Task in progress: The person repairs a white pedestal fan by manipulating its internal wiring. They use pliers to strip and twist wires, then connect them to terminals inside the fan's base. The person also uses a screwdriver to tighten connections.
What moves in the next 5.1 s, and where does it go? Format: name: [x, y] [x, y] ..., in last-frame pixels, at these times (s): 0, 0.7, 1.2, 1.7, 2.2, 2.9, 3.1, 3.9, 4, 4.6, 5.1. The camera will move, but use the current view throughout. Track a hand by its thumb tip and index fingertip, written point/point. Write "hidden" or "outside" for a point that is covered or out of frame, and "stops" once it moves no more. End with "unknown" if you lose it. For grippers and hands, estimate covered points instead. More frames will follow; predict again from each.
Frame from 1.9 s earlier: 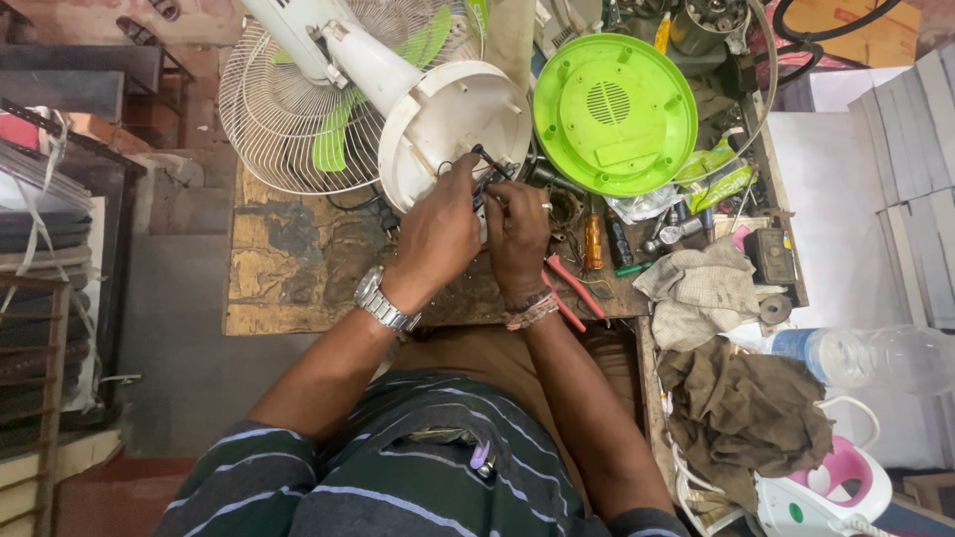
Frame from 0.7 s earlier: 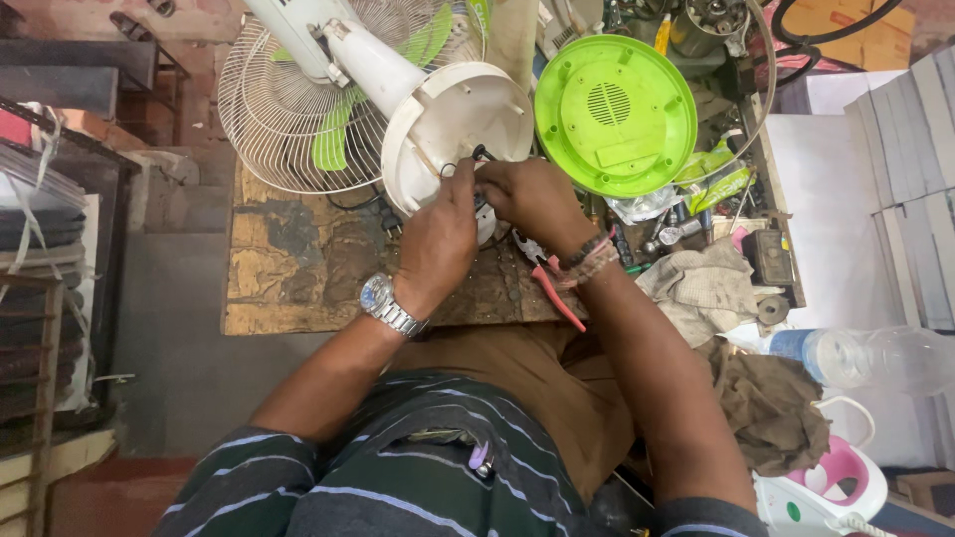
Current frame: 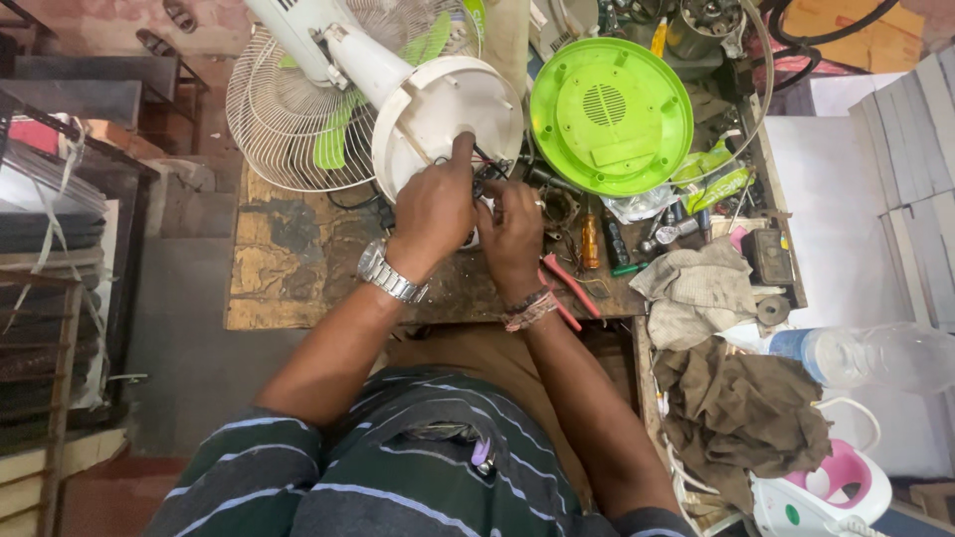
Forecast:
black and red fan wiring: [489, 166] [486, 167] [482, 165] [486, 165] [482, 163] [484, 165] [481, 163] [472, 156] [471, 156] [489, 167] [488, 166]
left hand: [467, 195]/[464, 142] [459, 173]/[457, 144] [453, 185]/[453, 127] [452, 201]/[464, 128] [452, 192]/[466, 159] [460, 178]/[468, 151] [461, 183]/[474, 158] [452, 197]/[472, 155] [452, 197]/[472, 158] [457, 195]/[469, 149] [453, 191]/[472, 149]
right hand: [477, 203]/[484, 183] [472, 206]/[478, 188] [470, 205]/[477, 189] [480, 191]/[475, 181] [480, 188]/[477, 176] [472, 192]/[477, 184] [474, 190]/[478, 179] [477, 188]/[487, 190] [477, 190]/[482, 188] [477, 193]/[479, 188] [494, 191]/[479, 179]

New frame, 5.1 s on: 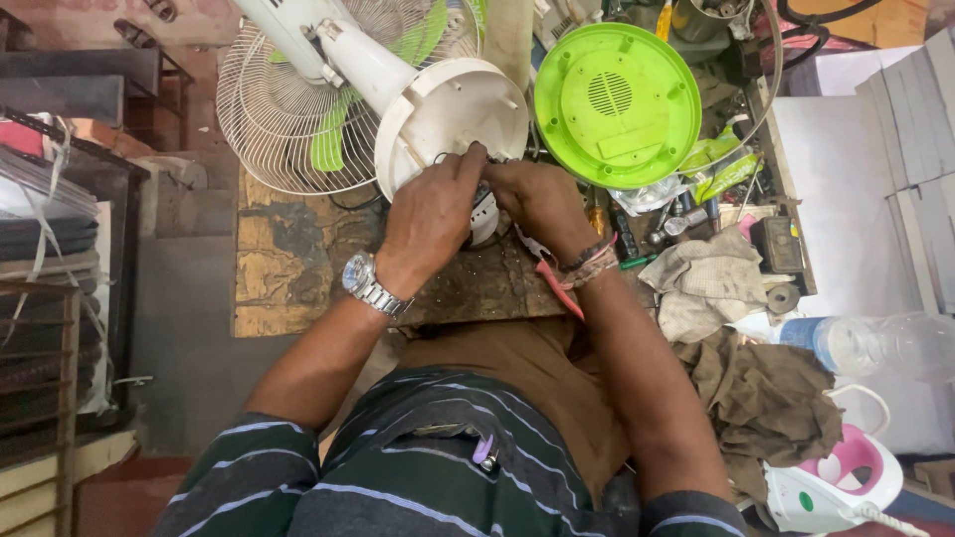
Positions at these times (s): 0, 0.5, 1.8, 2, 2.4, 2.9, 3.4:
left hand: [458, 188]/[476, 146] [454, 197]/[476, 151] [455, 192]/[470, 159] [459, 191]/[472, 162] [484, 286]/[477, 275] [471, 305]/[469, 296] [461, 309]/[463, 294]
right hand: [498, 187]/[483, 174] [473, 185]/[485, 191] [509, 166]/[519, 157] [510, 178]/[519, 174] [524, 291]/[528, 283] [500, 365]/[505, 353] [492, 373]/[499, 366]

